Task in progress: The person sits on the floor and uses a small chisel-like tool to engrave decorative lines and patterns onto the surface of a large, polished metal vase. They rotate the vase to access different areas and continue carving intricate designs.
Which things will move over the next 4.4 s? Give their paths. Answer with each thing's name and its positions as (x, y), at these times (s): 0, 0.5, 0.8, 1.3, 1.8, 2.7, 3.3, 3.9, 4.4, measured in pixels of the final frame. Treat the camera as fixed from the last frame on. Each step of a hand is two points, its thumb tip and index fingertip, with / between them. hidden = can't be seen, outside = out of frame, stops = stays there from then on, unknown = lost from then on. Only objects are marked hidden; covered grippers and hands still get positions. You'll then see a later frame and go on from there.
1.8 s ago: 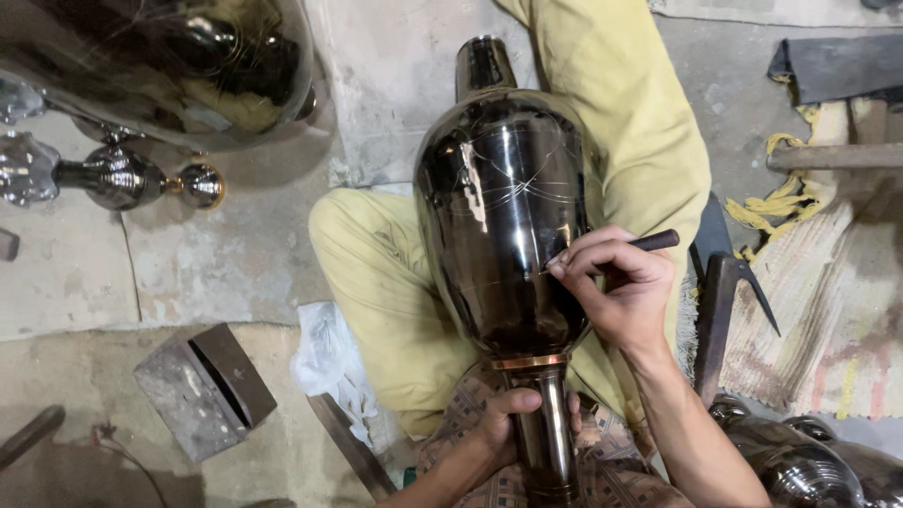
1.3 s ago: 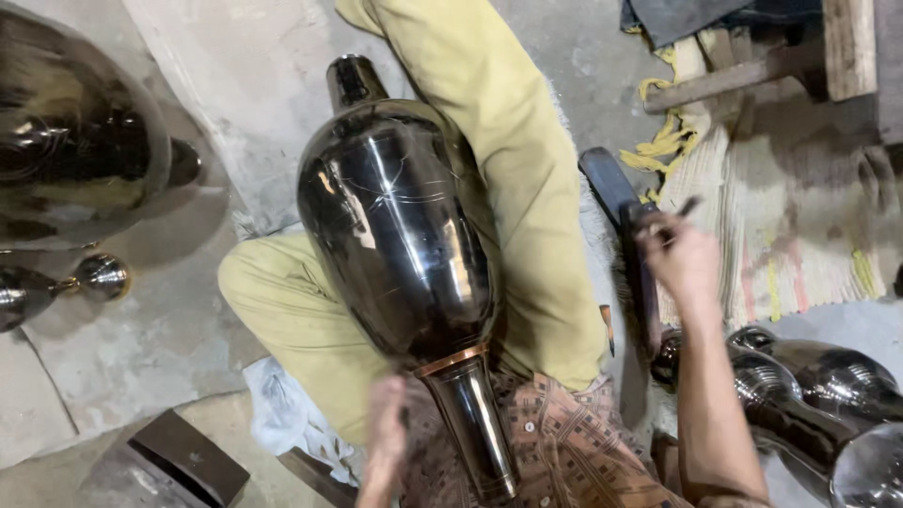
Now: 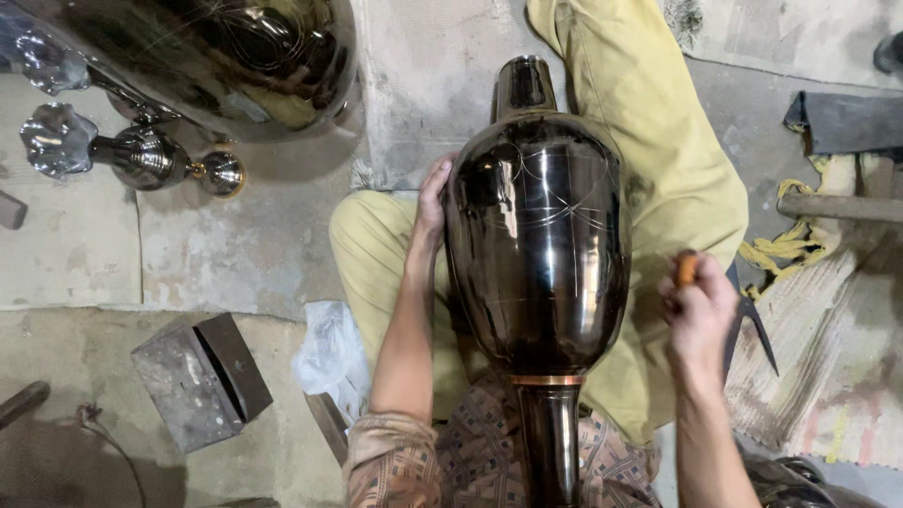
orange-handled engraving chisel: (684, 277) (654, 262) (694, 271) (655, 222) (641, 196) (648, 199) (648, 205) (647, 213) (645, 214)
left hand: (446, 166)/(459, 154) (485, 144)/(490, 140) (485, 138)/(487, 133) (508, 129)/(494, 122) (517, 128)/(501, 120) stops
right hand: (676, 283)/(674, 262) (641, 254)/(623, 270) (701, 262)/(661, 250) (651, 224)/(709, 182) (592, 214)/(617, 172) (595, 208)/(615, 196) (596, 213)/(614, 208) (595, 226)/(613, 223) (594, 225)/(611, 225)

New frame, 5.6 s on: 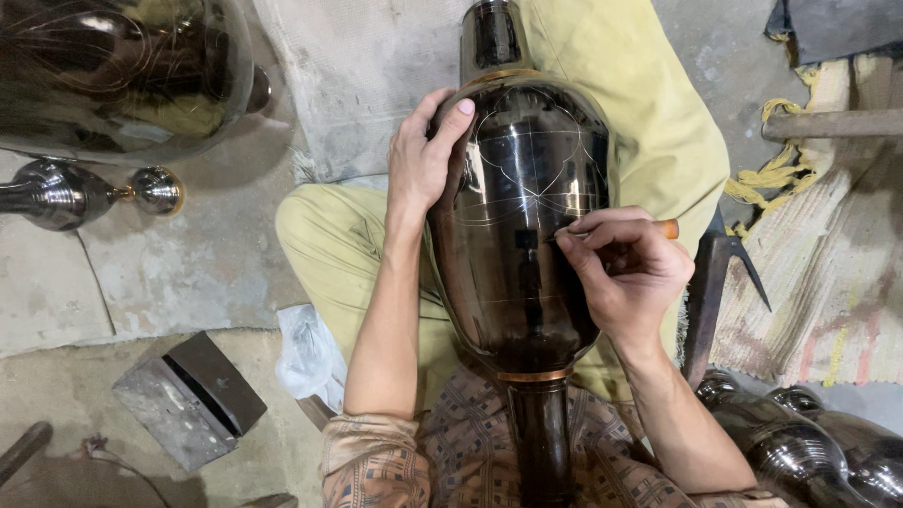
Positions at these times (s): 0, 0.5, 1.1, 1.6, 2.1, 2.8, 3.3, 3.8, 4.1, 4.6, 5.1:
orange-handled engraving chisel: (618, 233) (615, 246) (616, 262) (618, 274) (618, 284) (665, 250) (662, 248) (632, 248) (647, 245) (628, 287) (624, 210)
left hand: (466, 104)/(450, 92) (465, 105)/(450, 93) (465, 105)/(449, 92) (465, 104)/(449, 91) (465, 104)/(449, 92) (432, 114)/(435, 97) (410, 121)/(427, 106) (441, 123)/(439, 120) (440, 115)/(432, 102) (464, 114)/(448, 102) (504, 114)/(458, 78)
right hand: (567, 235)/(592, 242) (567, 250)/(591, 258) (569, 265)/(587, 273) (571, 280)/(588, 290) (572, 290)/(589, 304) (637, 254)/(644, 235) (615, 245)/(625, 209) (622, 240)/(604, 260) (624, 242)/(628, 260) (618, 265)/(596, 278) (583, 218)/(610, 169)

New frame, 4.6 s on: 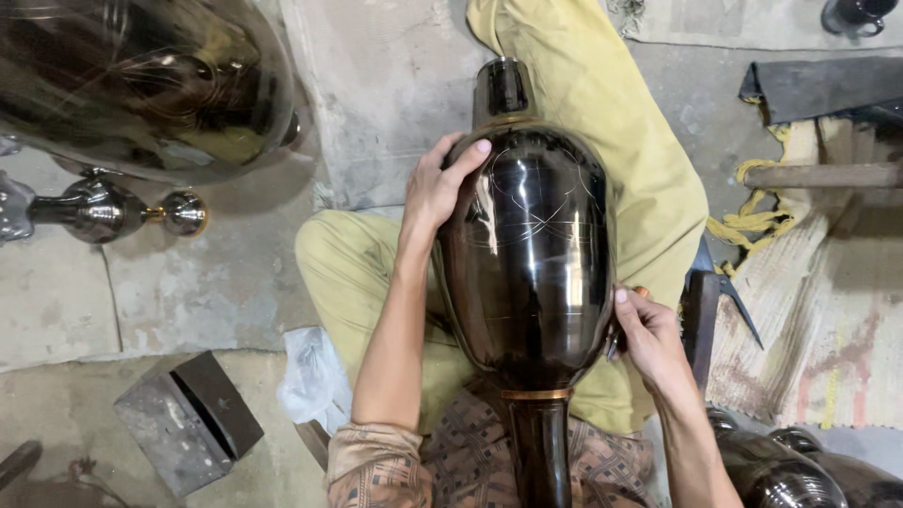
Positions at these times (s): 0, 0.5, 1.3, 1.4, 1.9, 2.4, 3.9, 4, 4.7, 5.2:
orange-handled engraving chisel: (628, 313) (622, 236) (615, 216) (615, 217) (614, 213) (614, 214) (611, 219) (611, 221) (611, 227) (612, 235)
left hand: (479, 150)/(463, 140) (515, 150)/(474, 119) (517, 150)/(473, 119) (516, 150)/(472, 120) (513, 149)/(471, 117) stops
right hand: (618, 292)/(598, 305) (585, 242)/(609, 199) (574, 217)/(591, 194) (573, 217)/(589, 199) (570, 218)/(584, 212) (570, 216)/(583, 216) (567, 222)/(585, 224) (566, 225)/(586, 229) (566, 229)/(584, 235) (568, 237)/(585, 246)

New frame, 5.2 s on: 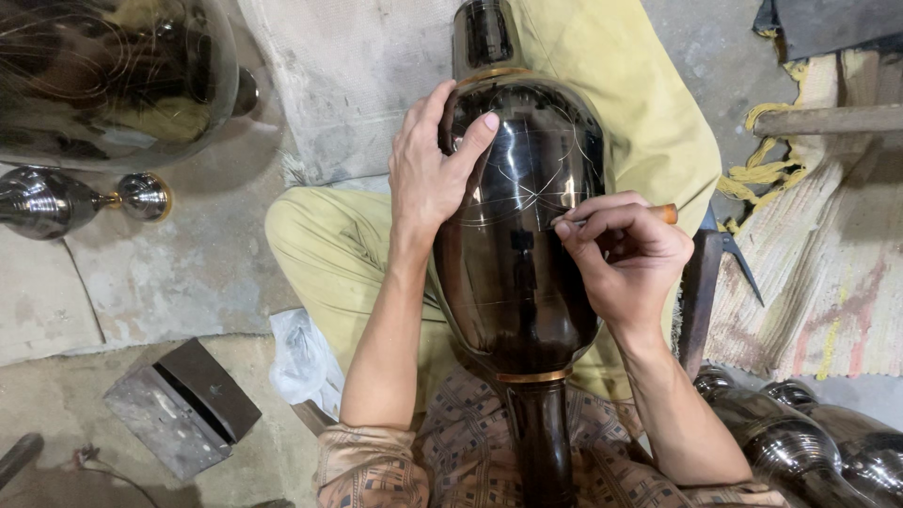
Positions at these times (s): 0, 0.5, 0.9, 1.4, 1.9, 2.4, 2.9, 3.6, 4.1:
orange-handled engraving chisel: (614, 220) (614, 223) (614, 232) (614, 250) (615, 262) (615, 276) (614, 284) (641, 274) (626, 284)
left hand: (495, 119)/(447, 83) (495, 118)/(447, 81) (494, 117)/(446, 81) (493, 118)/(446, 81) (492, 115)/(445, 80) (491, 116)/(445, 79) (493, 114)/(447, 78) (401, 144)/(426, 128) (449, 127)/(405, 106)
right hand: (565, 223)/(584, 233) (564, 224)/(584, 233) (564, 234)/(584, 246) (568, 251)/(582, 262) (568, 264)/(583, 278) (567, 279)/(582, 293) (571, 287)/(581, 303) (613, 260)/(626, 231) (612, 261)/(604, 270)

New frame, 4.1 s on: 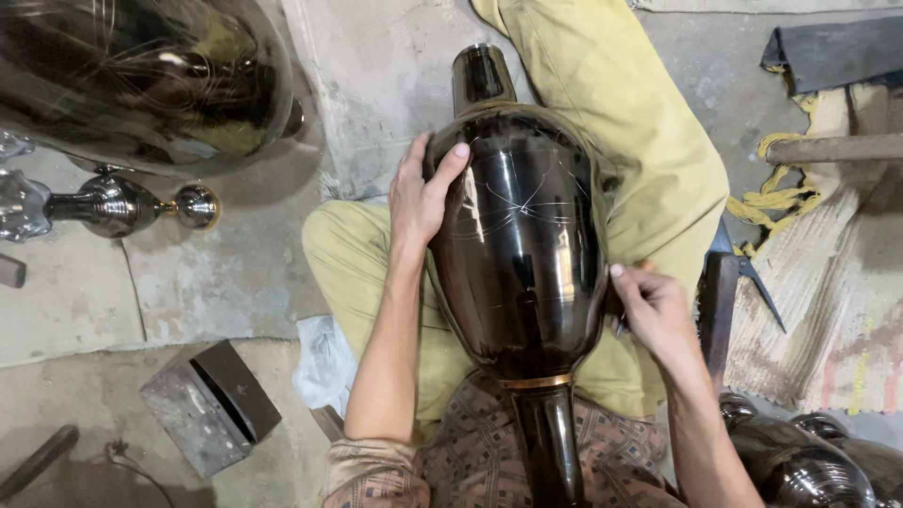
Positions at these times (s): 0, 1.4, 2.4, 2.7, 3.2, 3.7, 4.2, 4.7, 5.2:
orange-handled engraving chisel: (634, 296) (603, 189) (603, 194) (603, 198) (603, 202) (604, 210) (605, 218) (606, 230) (607, 242)
left hand: (464, 145)/(425, 129) (478, 137)/(439, 114) stops
right hand: (619, 273)/(612, 283) (561, 196)/(569, 197) (559, 197)/(569, 205) (561, 203)/(571, 212) (559, 208)/(570, 216) (559, 217)/(570, 224) (560, 226)/(570, 233) (563, 238)/(574, 248) (565, 248)/(574, 259)

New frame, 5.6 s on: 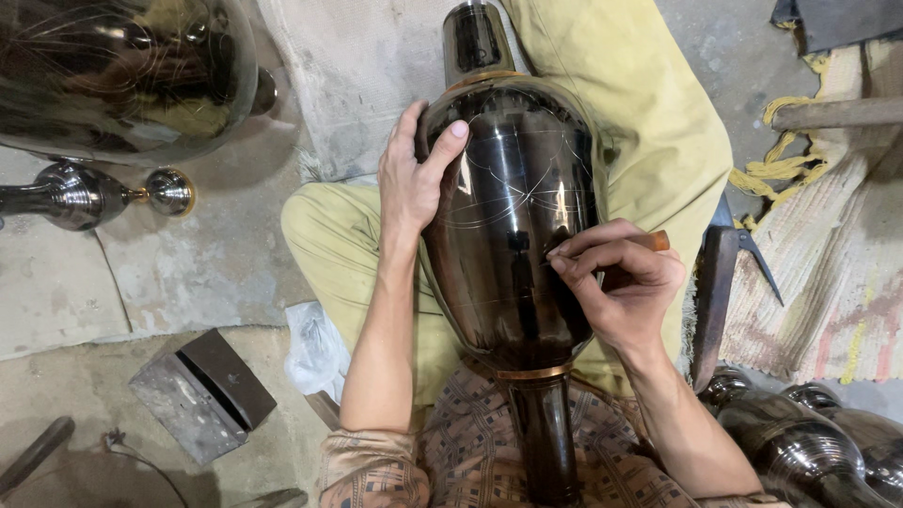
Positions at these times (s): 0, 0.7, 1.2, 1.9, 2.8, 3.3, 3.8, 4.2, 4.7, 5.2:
orange-handled engraving chisel: (610, 251) (610, 266) (612, 276) (662, 254) (678, 244) (593, 193) (593, 195) (592, 194) (593, 196) (594, 201)
left hand: (461, 128)/(420, 100) (460, 126)/(421, 101) (460, 128)/(420, 101) (396, 164)/(419, 144) (472, 151)/(422, 112) stops
right hand: (561, 257)/(574, 272) (565, 270)/(575, 286) (569, 281)/(578, 298) (620, 242)/(625, 215) (626, 248)/(651, 205) (543, 198)/(557, 169) (544, 199)/(554, 199) (544, 197)/(554, 200) (544, 199)/(554, 204) (546, 202)/(556, 207)

